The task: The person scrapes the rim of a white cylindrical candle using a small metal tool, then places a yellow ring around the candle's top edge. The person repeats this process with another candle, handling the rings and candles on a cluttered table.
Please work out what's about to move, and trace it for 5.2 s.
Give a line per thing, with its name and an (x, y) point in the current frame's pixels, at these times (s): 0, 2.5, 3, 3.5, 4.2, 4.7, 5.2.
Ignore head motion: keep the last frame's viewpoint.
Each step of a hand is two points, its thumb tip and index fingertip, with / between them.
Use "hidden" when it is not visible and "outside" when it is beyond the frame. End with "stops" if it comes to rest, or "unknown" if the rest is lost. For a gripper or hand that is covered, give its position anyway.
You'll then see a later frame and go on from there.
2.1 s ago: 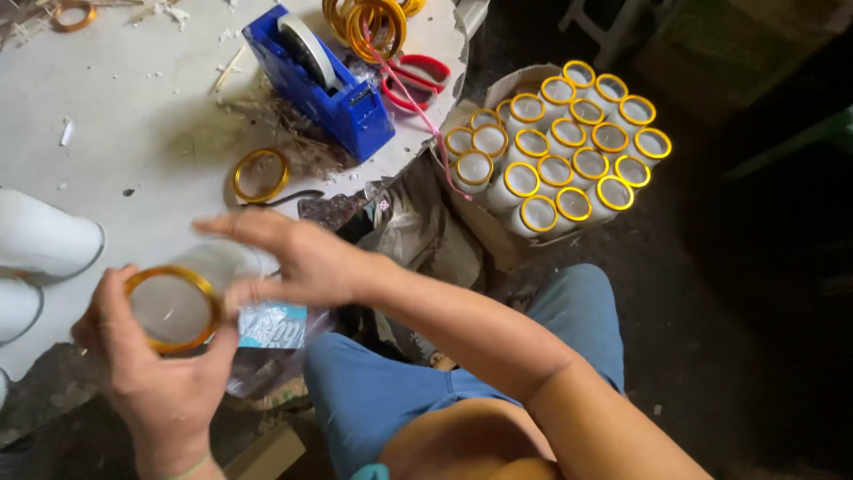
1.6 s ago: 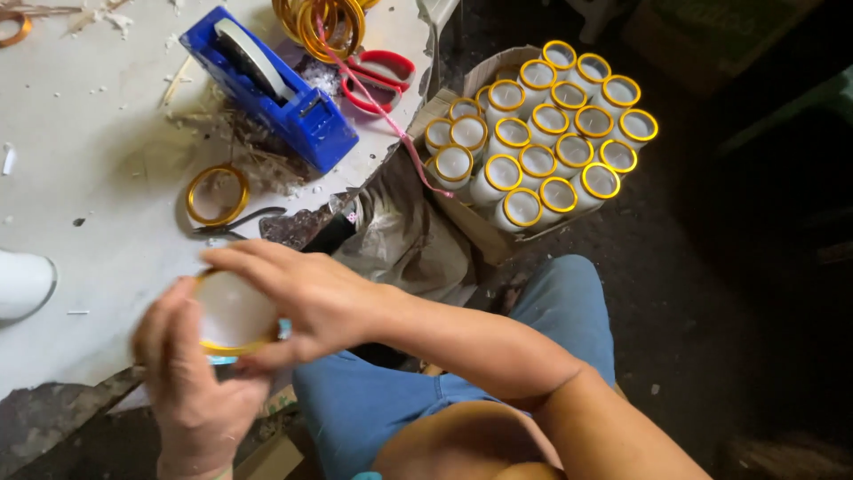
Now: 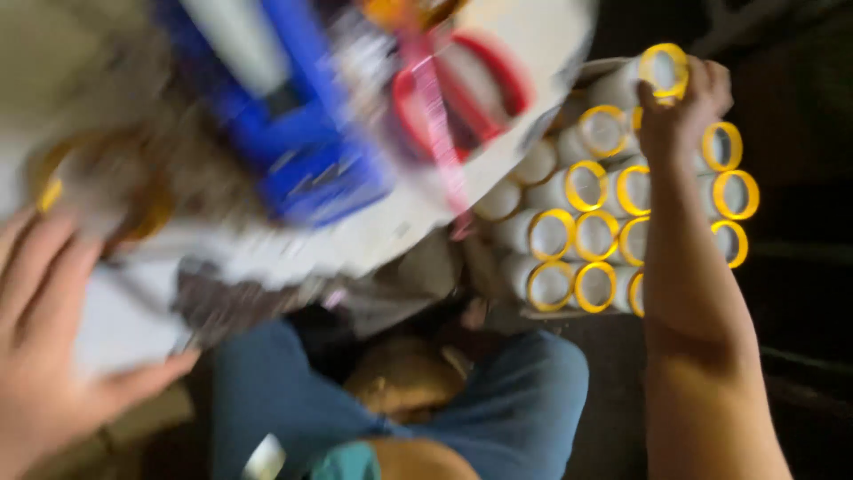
white glass candle with gold rim: (653, 76) (642, 156) (642, 156) (642, 156) (642, 156) hidden hidden
white glass candle: hidden outside outside outside outside (198, 447) (202, 421)
small metal nippers: (155, 251) (155, 251) (155, 251) (155, 251) (268, 333) (314, 367) (279, 377)
left hand: (188, 352)/(91, 240) outside outside outside outside (211, 475)/(181, 408) (226, 433)/(197, 389)

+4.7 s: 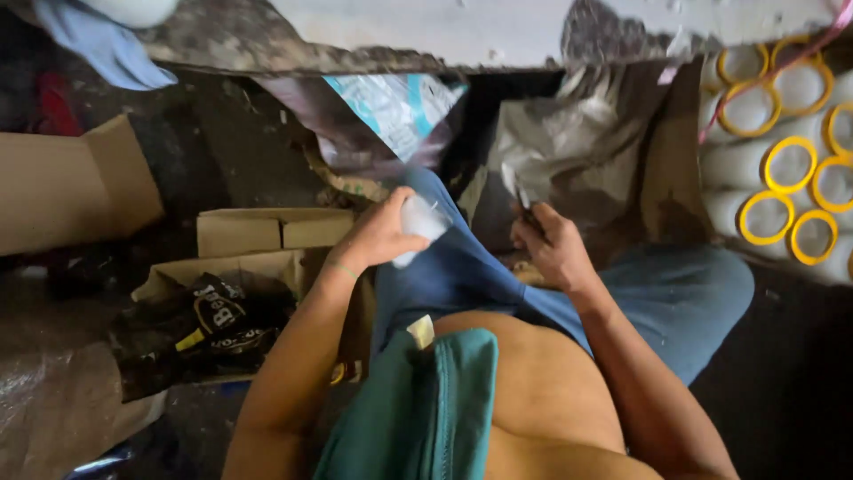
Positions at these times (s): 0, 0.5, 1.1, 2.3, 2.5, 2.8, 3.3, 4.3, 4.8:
white glass candle: (421, 224) (427, 208) (421, 202) (429, 201) stops
small metal nippers: (524, 203) (477, 212) (462, 216) (471, 219) stops
left hand: (428, 247)/(411, 194) (451, 219)/(420, 189) (446, 203)/(413, 188) (451, 209)/(419, 196) (452, 209)/(419, 197) (454, 209)/(422, 202) (454, 210)/(421, 203) (457, 211)/(422, 204) (451, 209)/(419, 197)
right hand: (515, 223)/(518, 229) (483, 231)/(489, 231) (465, 226)/(470, 224) (476, 226)/(486, 230) (477, 225)/(489, 232) (474, 224)/(487, 230) (476, 224)/(493, 234) (476, 221)/(496, 232) (473, 225)/(482, 226)

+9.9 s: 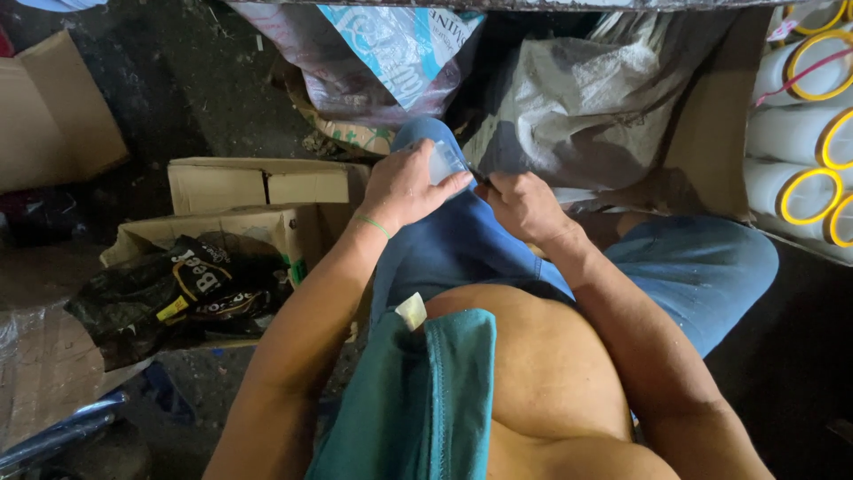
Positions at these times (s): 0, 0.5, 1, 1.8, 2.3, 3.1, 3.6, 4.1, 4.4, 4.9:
white glass candle: (445, 163) (447, 165) (437, 165) (437, 163) (439, 165) (447, 163) (449, 165) (453, 161) (486, 147) outside
small metal nippers: (477, 175) (478, 179) (473, 176) (473, 178) (478, 175) (478, 168) (477, 179) (512, 149) (572, 145) outside
left hand: (470, 177)/(431, 158) (472, 180)/(431, 161) (464, 178)/(423, 151) (465, 175)/(426, 151) (464, 176)/(427, 153) (471, 178)/(432, 156) (474, 183)/(432, 165) (474, 185)/(439, 141) (502, 185)/(474, 113) outside
right hand: (486, 191)/(502, 203) (485, 189)/(505, 202) (472, 190)/(494, 196) (470, 189)/(486, 193) (480, 190)/(495, 195) (479, 192)/(497, 194) (482, 194)/(492, 196) (505, 166)/(524, 179) (564, 163)/(565, 188) outside

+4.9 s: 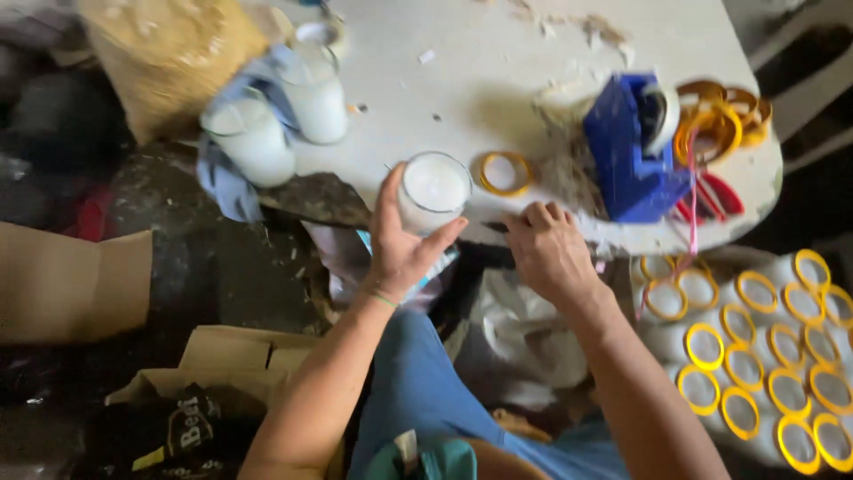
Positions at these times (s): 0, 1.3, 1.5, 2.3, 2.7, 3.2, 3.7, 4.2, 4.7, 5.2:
white glass candle: (433, 193) (452, 170) (452, 172) (460, 175) (461, 176) stops
gold ring: (504, 172) (462, 159) (460, 163) (463, 160) stops
left hand: (458, 223)/(401, 167) (476, 202)/(429, 130) (479, 202)/(432, 134) (476, 192)/(449, 126) (475, 193)/(450, 125) (448, 194)/(430, 163) (684, 271)/(686, 236) (679, 269)/(683, 250) (648, 285)/(644, 243) (557, 246)/(559, 246)
right hand: (512, 237)/(510, 222) (473, 182)/(466, 179) (470, 188)/(465, 184) (478, 183)/(493, 147) (480, 183)/(497, 146) (684, 171)/(696, 155) (747, 301)/(794, 295) (691, 230)/(704, 207) (680, 221)/(678, 183) (568, 262)/(568, 216)

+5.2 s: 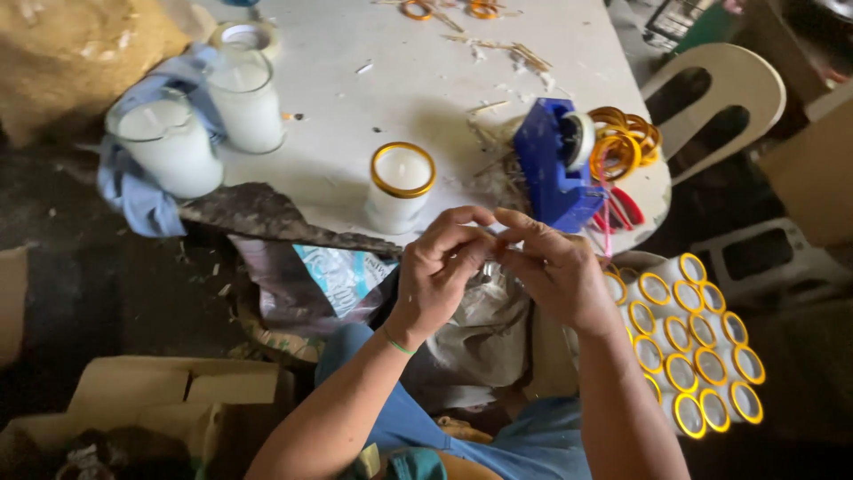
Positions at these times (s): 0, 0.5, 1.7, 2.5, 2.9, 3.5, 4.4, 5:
gold ring: (403, 169) (403, 169) (406, 173) (400, 181) (407, 183) (393, 187) (396, 163) (404, 160)
left hand: (488, 240)/(489, 240) (346, 164)/(349, 159) (420, 219)/(384, 138) (410, 232)/(403, 145) (420, 224)/(408, 146) (400, 257)/(406, 122) (398, 201)/(366, 130) (389, 198)/(372, 141)
right hand: (498, 256)/(496, 213) (489, 264)/(484, 234) (441, 173)/(433, 155) (436, 186)/(428, 174) (448, 228)/(446, 217) (414, 208)/(409, 142) (434, 166)/(426, 152) (500, 184)/(502, 159)

